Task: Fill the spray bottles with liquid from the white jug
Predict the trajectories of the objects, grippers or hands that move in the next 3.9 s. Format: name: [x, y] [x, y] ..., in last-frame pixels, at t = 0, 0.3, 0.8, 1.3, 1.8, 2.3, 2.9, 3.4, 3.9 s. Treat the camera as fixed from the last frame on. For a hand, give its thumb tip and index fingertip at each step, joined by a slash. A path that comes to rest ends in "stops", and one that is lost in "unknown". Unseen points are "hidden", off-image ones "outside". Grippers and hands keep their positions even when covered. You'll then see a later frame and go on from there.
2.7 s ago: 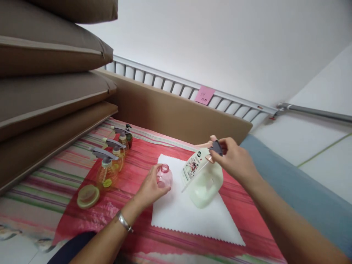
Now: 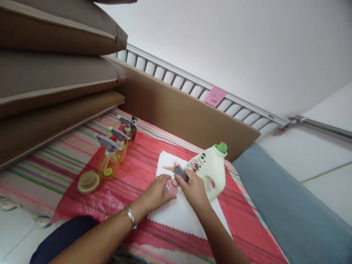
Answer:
pink translucent bottle: [171, 188] [170, 188] [170, 185] [170, 190] [169, 192] [171, 188] [165, 196] [163, 196] [169, 188]
left hand: [174, 197]/[173, 179] [176, 192]/[175, 177] [179, 186]/[175, 179] [181, 186]/[180, 183] [180, 189]/[180, 181] [181, 194]/[178, 176] [179, 189]/[179, 184] [178, 192]/[180, 183] [179, 192]/[177, 175]

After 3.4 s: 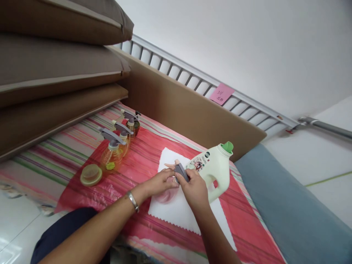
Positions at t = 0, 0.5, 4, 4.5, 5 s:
pink translucent bottle: [166, 193] [173, 184] hidden [238, 169] [238, 169]
grey spray head with pink trigger: [180, 171] [180, 171] hidden [246, 159] [246, 159]
yellow ribbed translucent bottle: [112, 158] [112, 158] [112, 158] [121, 157] [131, 155]
grey spray head with pale green trigger: [112, 138] [112, 138] [112, 138] [119, 136] [126, 133]
left hand: [181, 190]/[183, 181] [182, 189]/[181, 173] [167, 217]/[166, 207] unknown

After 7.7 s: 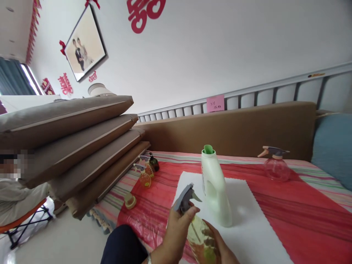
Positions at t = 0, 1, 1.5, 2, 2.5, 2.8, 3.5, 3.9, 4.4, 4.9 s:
white jug with green spout: [216, 187] [216, 187] [216, 187] [214, 186] [242, 200] [301, 251] [273, 258] [272, 256] [271, 251] [267, 244]
yellow ribbed translucent bottle: [202, 239] [198, 224] [187, 215] [188, 215] [188, 208] [192, 210] [194, 213] [195, 213] stops
grey spray head with pale green trigger: [186, 199] [153, 187] [156, 192] stops
left hand: [197, 207]/[195, 204] [156, 194]/[156, 190] [190, 211]/[184, 198] [191, 218]/[186, 203] [189, 213]/[183, 198] [191, 215]/[187, 199] [193, 219]/[190, 203] [194, 221]/[192, 203] stops
right hand: [204, 261]/[204, 221] [192, 234]/[202, 211] [184, 230]/[190, 205] [215, 189]/[222, 189] [233, 191]/[240, 195] [276, 216]/[290, 222] [244, 226]/[249, 224] [242, 224]/[246, 218] [237, 219]/[245, 213] [234, 216]/[244, 210]

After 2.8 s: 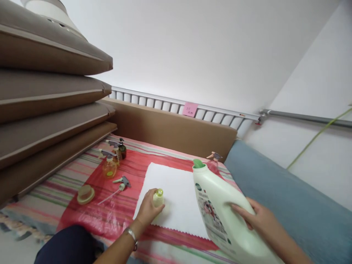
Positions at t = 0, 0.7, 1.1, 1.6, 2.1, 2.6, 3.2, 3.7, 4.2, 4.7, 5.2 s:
white jug with green spout: [228, 219] [217, 227] [217, 225] [218, 223] [217, 219] [217, 217] [216, 215] [215, 213] stops
left hand: [159, 204]/[157, 190] [161, 207]/[160, 193] [162, 208]/[162, 193] stops
right hand: [228, 201]/[229, 204] [210, 211]/[211, 208] [209, 209]/[209, 204] [209, 206]/[211, 201] [207, 205]/[211, 199] [206, 203]/[211, 198] [206, 202]/[212, 197] [206, 202]/[211, 195] stops

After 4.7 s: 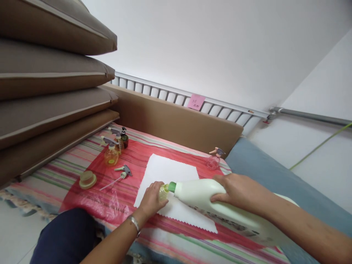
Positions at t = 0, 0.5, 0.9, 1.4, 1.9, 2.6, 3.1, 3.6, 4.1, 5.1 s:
white jug with green spout: [223, 208] [222, 207] [223, 206] [223, 207] [223, 209] [191, 174] [185, 167] stops
yellow ribbed translucent bottle: [163, 192] [163, 192] [163, 192] [163, 193] [162, 192] [160, 195] [159, 194] [94, 166] [84, 172] [159, 196]
grey spray head with pale green trigger: [125, 172] [125, 172] [125, 172] [125, 172] [125, 172] [125, 172] [125, 172] [125, 172] [124, 171] [204, 179]
left hand: [166, 200]/[166, 186] [166, 200]/[165, 185] [166, 200]/[165, 186] [166, 200]/[165, 185] [165, 200]/[165, 185] [161, 204]/[162, 185] [162, 205]/[158, 183] [96, 163]/[92, 153] [89, 171]/[81, 161] [162, 205]/[158, 185]
right hand: [213, 196]/[217, 190] [213, 195]/[217, 189] [213, 195]/[218, 189] [212, 195]/[217, 190] [212, 196]/[217, 191] [199, 170]/[201, 175] [193, 168]/[195, 171] [136, 170]/[139, 170] [124, 167]/[126, 169] [200, 181]/[197, 178]

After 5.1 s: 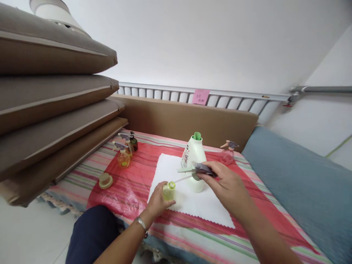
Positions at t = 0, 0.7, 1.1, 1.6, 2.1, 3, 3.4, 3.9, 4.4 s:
grey spray head with pale green trigger: [202, 170] [173, 176] [173, 177] [174, 177] [176, 178] [172, 180] [168, 177] [168, 183] hidden
right hand: [200, 173]/[198, 171] [172, 179]/[174, 181] [173, 186]/[172, 180] [171, 186]/[172, 180] [169, 185]/[171, 178] [174, 185]/[170, 180] [166, 184]/[169, 178] [169, 187]/[158, 172] [169, 185]/[157, 176]

